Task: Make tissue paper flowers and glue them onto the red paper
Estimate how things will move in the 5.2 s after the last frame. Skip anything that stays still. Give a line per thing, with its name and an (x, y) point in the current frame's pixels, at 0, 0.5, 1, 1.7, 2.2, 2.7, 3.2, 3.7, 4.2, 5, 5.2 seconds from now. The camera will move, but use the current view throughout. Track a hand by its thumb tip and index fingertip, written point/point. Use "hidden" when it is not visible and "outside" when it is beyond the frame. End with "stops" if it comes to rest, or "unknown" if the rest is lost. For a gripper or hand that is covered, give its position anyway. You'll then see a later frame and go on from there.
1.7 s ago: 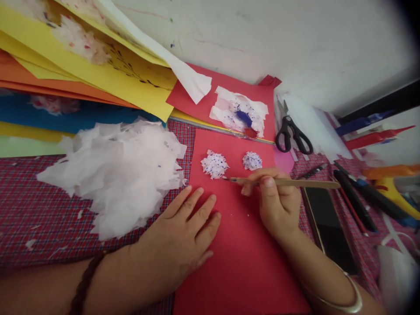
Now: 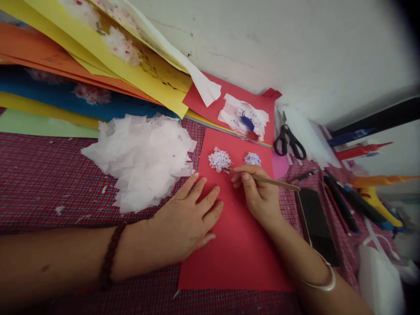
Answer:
thin wooden stick with stained tip: (262, 179) (262, 179) (259, 177) (269, 173) (277, 173) (304, 195) (322, 209) stops
left hand: (216, 234)/(221, 204) (217, 216)/(217, 198) (223, 206)/(219, 197) (222, 202)/(218, 193) stops
right hand: (243, 173)/(234, 172) (243, 172)/(233, 172) (244, 173)/(232, 173) (255, 167)/(243, 175) (266, 169)/(251, 174) (315, 218)/(334, 204) (298, 213)/(321, 195) (299, 213)/(319, 194) (299, 213)/(321, 195) stops

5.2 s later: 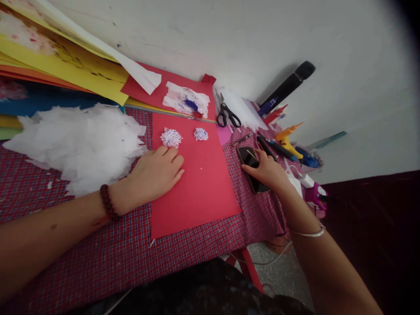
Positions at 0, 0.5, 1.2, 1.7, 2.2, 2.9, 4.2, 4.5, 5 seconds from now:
thin wooden stick with stained tip: (255, 157) (255, 157) (329, 133) (238, 107) (199, 115) (185, 108) (188, 106) (190, 106) (185, 108)
right hand: (242, 165)/(255, 150) (242, 166)/(256, 151) (333, 119)/(290, 130) (223, 101)/(219, 103) (190, 111)/(187, 115) (175, 110)/(173, 118) (182, 105)/(180, 113) (182, 105)/(180, 113) (178, 109)/(177, 118)

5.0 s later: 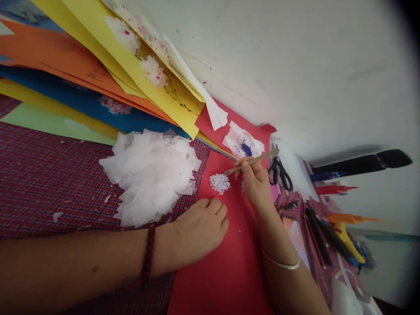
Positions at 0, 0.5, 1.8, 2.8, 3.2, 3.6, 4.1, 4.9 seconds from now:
thin wooden stick with stained tip: (251, 162) (262, 161) (370, 235) (334, 230) (263, 187) (261, 174) (254, 176) (229, 150)
left hand: (215, 226)/(219, 221) (218, 225)/(219, 222) (220, 227)/(220, 213) (222, 228)/(219, 217) (223, 229)/(221, 219) (224, 229)/(221, 220) (223, 227)/(221, 220) (220, 226)/(221, 222)
right hand: (243, 160)/(237, 166) (252, 159)/(247, 161) (354, 223)/(350, 225) (328, 225)/(310, 213) (252, 181)/(243, 178) (254, 170)/(246, 169) (247, 173)/(240, 173) (225, 148)/(226, 159)

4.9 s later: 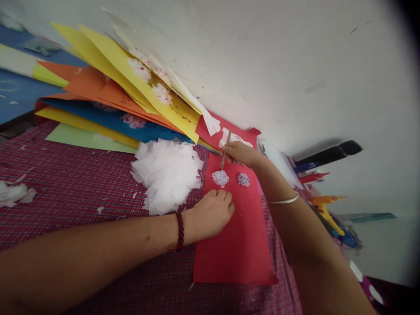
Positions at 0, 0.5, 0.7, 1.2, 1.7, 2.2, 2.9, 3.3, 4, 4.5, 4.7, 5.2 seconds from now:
thin wooden stick with stained tip: (226, 151) (219, 149) (226, 150) (230, 145) (228, 151) (237, 149) (244, 149) (252, 157) (261, 169) (271, 189) (264, 202) (241, 222)
left hand: (226, 213)/(226, 210) (226, 212)/(226, 210) (227, 212)/(226, 210) (226, 212)/(226, 210) (225, 211)/(226, 210) (221, 163)/(223, 157) (217, 169)/(222, 167) (217, 164)/(218, 169) (223, 160)/(222, 166) (241, 180)/(224, 195) (223, 247)/(221, 235) (211, 240)/(205, 242)
right hand: (223, 149)/(224, 158) (217, 156)/(218, 160) (223, 151)/(223, 154) (228, 144)/(229, 148) (224, 149)/(226, 154) (231, 154)/(230, 156) (241, 145)/(241, 149) (248, 152)/(247, 157) (263, 163)/(258, 167) (270, 184)/(267, 186) (256, 198)/(252, 198) (233, 219)/(225, 213)

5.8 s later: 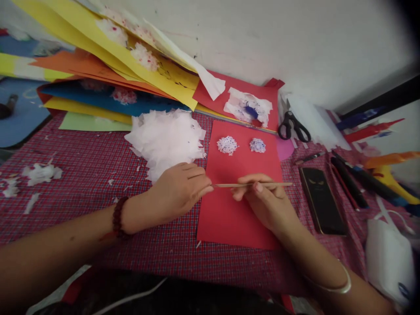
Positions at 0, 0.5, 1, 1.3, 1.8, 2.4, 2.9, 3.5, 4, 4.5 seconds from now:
thin wooden stick with stained tip: (253, 185) (255, 188) (253, 188) (258, 196) (252, 189) (256, 186) (254, 190) (255, 191) (253, 196) (251, 193)
left hand: (213, 186)/(205, 194) (208, 170)/(205, 201) (212, 192)/(203, 201) (211, 190)/(205, 198) (203, 184)/(196, 194) (210, 181)/(198, 188) (211, 180)/(204, 191) (210, 186)/(207, 188) (207, 191)/(208, 196) (205, 191)/(207, 195)
right hand: (253, 184)/(240, 181) (259, 189)/(248, 185) (256, 185)/(245, 183) (257, 201)/(253, 201) (253, 190)/(242, 182) (261, 187)/(250, 181) (255, 191)/(247, 188) (254, 192)/(248, 190) (250, 199)/(243, 197) (250, 195)/(240, 190)

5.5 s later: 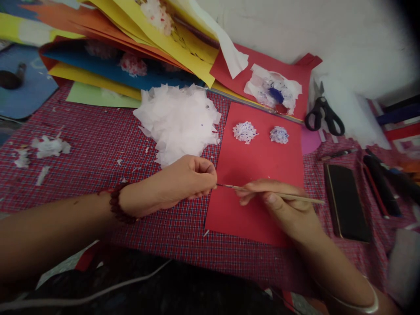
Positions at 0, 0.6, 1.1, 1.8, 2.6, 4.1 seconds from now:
thin wooden stick with stained tip: (270, 193) (276, 205) (275, 203) (280, 191) (285, 179) (285, 186)
left hand: (216, 187)/(212, 187) (212, 189)/(209, 192) (210, 189)/(209, 193) (213, 163)/(211, 168) (214, 168)/(216, 174) (226, 177)/(221, 184)
right hand: (262, 195)/(247, 186) (262, 208)/(245, 197) (261, 206)/(245, 194) unknown

